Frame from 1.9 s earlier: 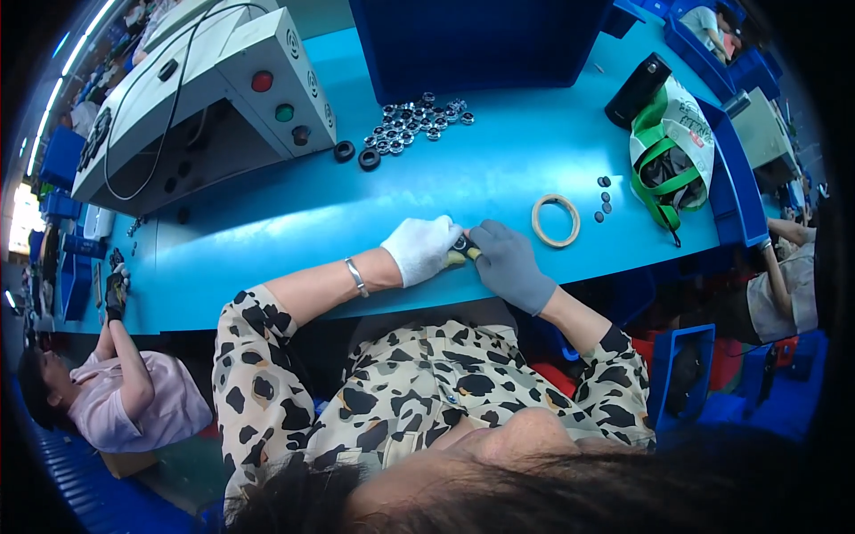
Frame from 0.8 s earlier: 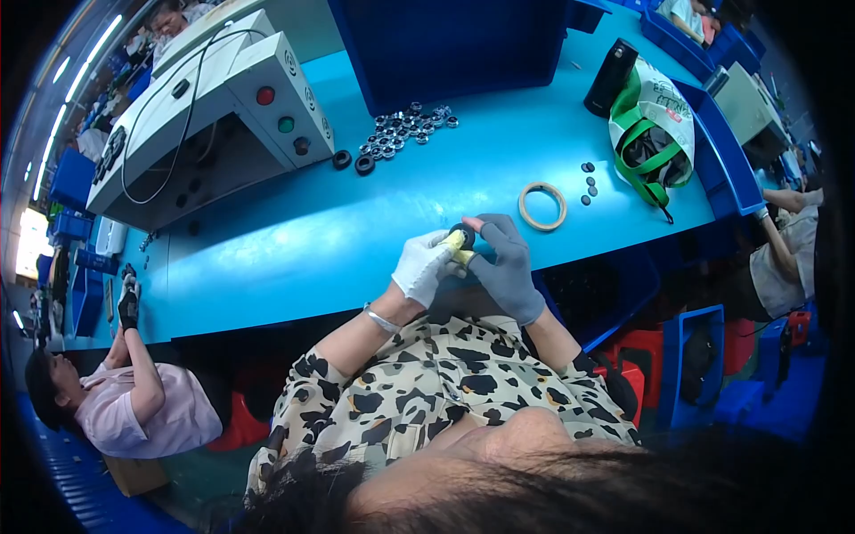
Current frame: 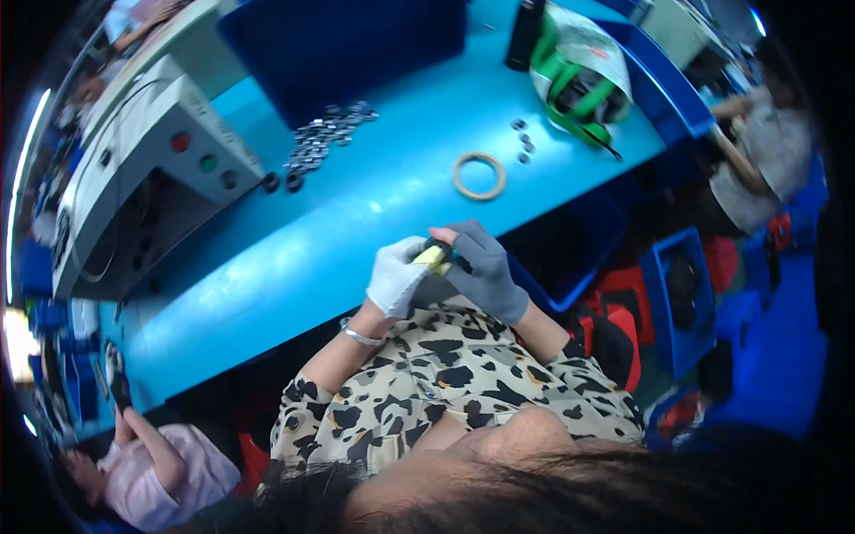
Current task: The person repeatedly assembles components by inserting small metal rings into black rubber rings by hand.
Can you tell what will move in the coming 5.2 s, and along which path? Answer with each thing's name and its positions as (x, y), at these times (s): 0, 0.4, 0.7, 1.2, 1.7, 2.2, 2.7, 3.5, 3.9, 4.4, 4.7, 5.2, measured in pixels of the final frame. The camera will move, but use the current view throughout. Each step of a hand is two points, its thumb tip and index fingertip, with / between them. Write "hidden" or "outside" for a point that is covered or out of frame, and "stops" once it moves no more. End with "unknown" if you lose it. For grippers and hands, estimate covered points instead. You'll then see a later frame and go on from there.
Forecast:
black rubber ring with metal insert: (437, 250) (548, 245) hidden hidden hidden hidden hidden hidden hidden hidden hidden hidden
black rubber ring: (294, 182) (294, 182) (288, 184) (307, 182) (306, 187) (307, 187) (310, 190) (314, 194) (316, 188) (309, 192) (306, 193) (299, 196)
small metal ring: hidden hidden hidden hidden hidden hidden hidden hidden (328, 168) (313, 190) stops
left hand: (440, 254)/(442, 251) (451, 274)/(451, 246) (307, 192)/(298, 182) (297, 184)/(309, 176) (290, 193)/(314, 183) (307, 194)/(317, 189) (312, 198)/(322, 190) (308, 199)/(318, 194) (308, 194)/(321, 187) (306, 193)/(323, 189) (310, 197)/(320, 189) (310, 198)/(309, 195)
right hand: (448, 262)/(436, 230) (542, 261)/(558, 232) (524, 229)/(519, 203) (338, 168)/(326, 159) (334, 172)/(329, 163) (327, 196)/(319, 188) (327, 199)/(327, 193) (341, 177)/(333, 170) (333, 168)/(324, 165) (333, 184)/(312, 176) (328, 192)/(308, 179) (318, 194)/(301, 178)

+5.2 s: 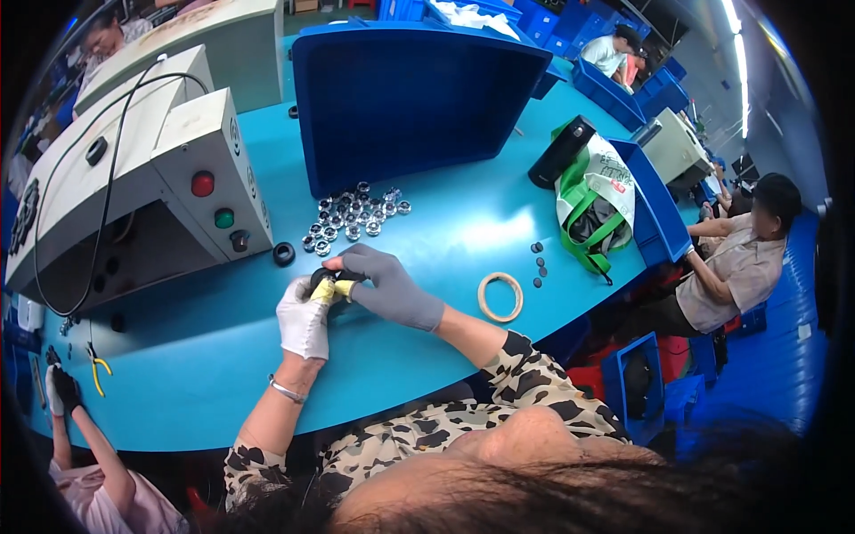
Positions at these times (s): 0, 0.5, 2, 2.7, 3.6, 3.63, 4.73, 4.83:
black rubber ring: (322, 282) (321, 277) (420, 310) (408, 319) (397, 320) (396, 320) hidden hidden
small metal ring: (331, 277) (326, 275) (403, 320) hidden hidden hidden hidden hidden
left hand: (327, 281)/(325, 276) (327, 284)/(315, 268) (397, 333)/(397, 298) (395, 328)/(404, 291) (401, 322)/(396, 309) (402, 322)/(396, 309) (401, 364)/(419, 309) (406, 363)/(433, 303)
right hand: (344, 285)/(327, 261) (346, 289)/(328, 264) (428, 322)/(423, 296) (419, 335)/(412, 307) stops

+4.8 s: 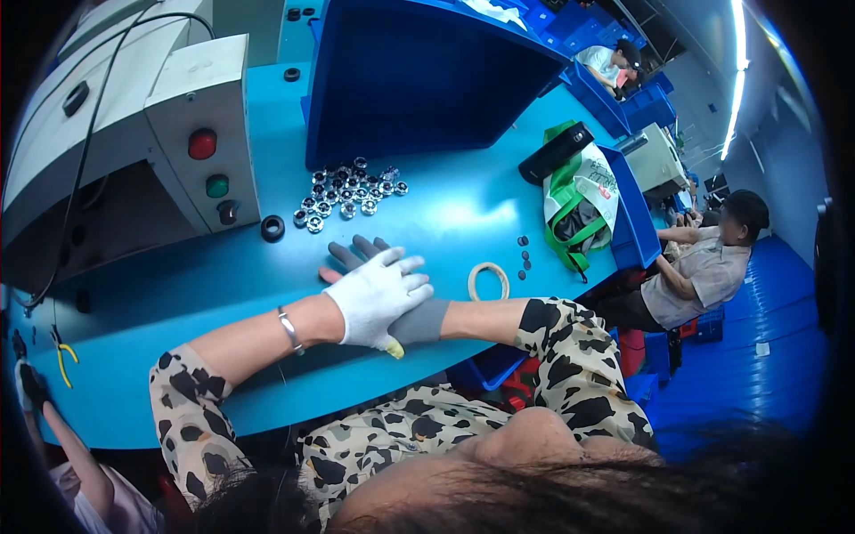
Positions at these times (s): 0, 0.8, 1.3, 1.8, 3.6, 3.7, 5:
black rubber ring: hidden hidden (397, 303) (399, 304) (369, 277) (371, 275) (379, 263)
left hand: (396, 346)/(427, 287) (409, 351)/(428, 289) (342, 291)/(347, 275) (400, 312)/(395, 287) (399, 330)/(403, 324) (397, 327)/(402, 320) (385, 270)/(368, 262)

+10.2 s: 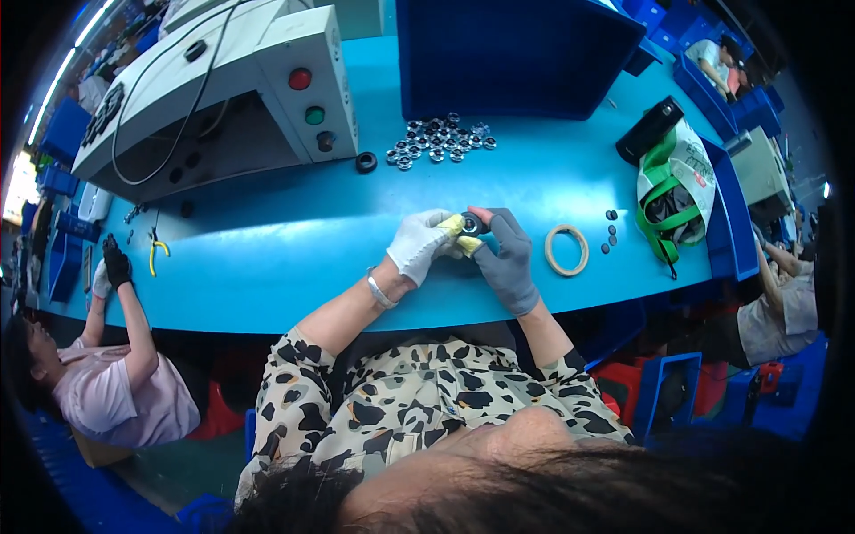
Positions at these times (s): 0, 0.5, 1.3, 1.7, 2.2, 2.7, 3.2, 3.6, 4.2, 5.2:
black rubber ring: (470, 224) (469, 224) (588, 342) hidden hidden hidden hidden hidden hidden hidden
black rubber ring: (366, 162) (366, 162) (365, 153) (369, 159) (404, 186) (410, 199) (415, 205) (429, 213) (451, 238) (452, 248)
small metal ring: hidden hidden hidden hidden (412, 166) (402, 187) (422, 197) (440, 206) (469, 221) (467, 245)
left hand: (453, 225)/(463, 220) (467, 221)/(471, 217) (368, 167)/(371, 153) (372, 165)/(368, 159) (380, 182)/(398, 185) (392, 199)/(407, 196) (412, 209)/(414, 204) (421, 218)/(425, 209) (446, 242)/(452, 220) (461, 264)/(457, 234)
right hand: (471, 241)/(473, 208) (470, 243)/(469, 208) (587, 347)/(595, 337) (517, 267)/(514, 246) (415, 172)/(416, 162) (406, 186)/(406, 172) (432, 224)/(422, 211) (436, 230)/(435, 221) (476, 232)/(467, 210) (481, 258)/(470, 233)

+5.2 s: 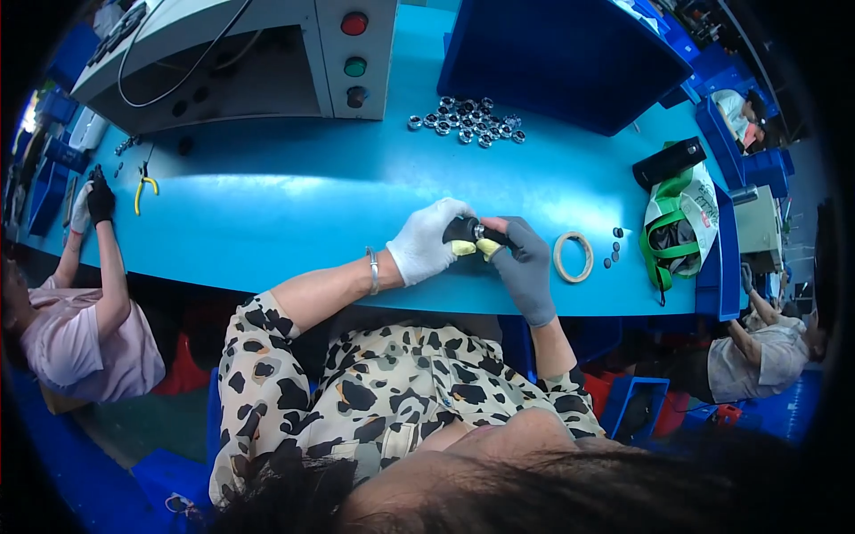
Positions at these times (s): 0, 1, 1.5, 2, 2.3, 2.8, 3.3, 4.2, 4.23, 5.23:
left hand: (468, 248)/(469, 218) (464, 251)/(470, 222) (462, 251)/(472, 220) (456, 239)/(462, 223) (433, 257)/(433, 249) (444, 287)/(501, 236) (453, 293)/(506, 246) (458, 250)/(463, 214) (460, 253)/(466, 215) (473, 235)/(473, 222)
right hand: (490, 246)/(483, 219) (480, 248)/(475, 231) (478, 245)/(477, 225) (438, 200)/(440, 152) (423, 207)/(422, 165) (413, 225)/(401, 185) (416, 240)/(406, 201) (494, 246)/(487, 232) (493, 247)/(486, 234) (489, 242)/(485, 218)

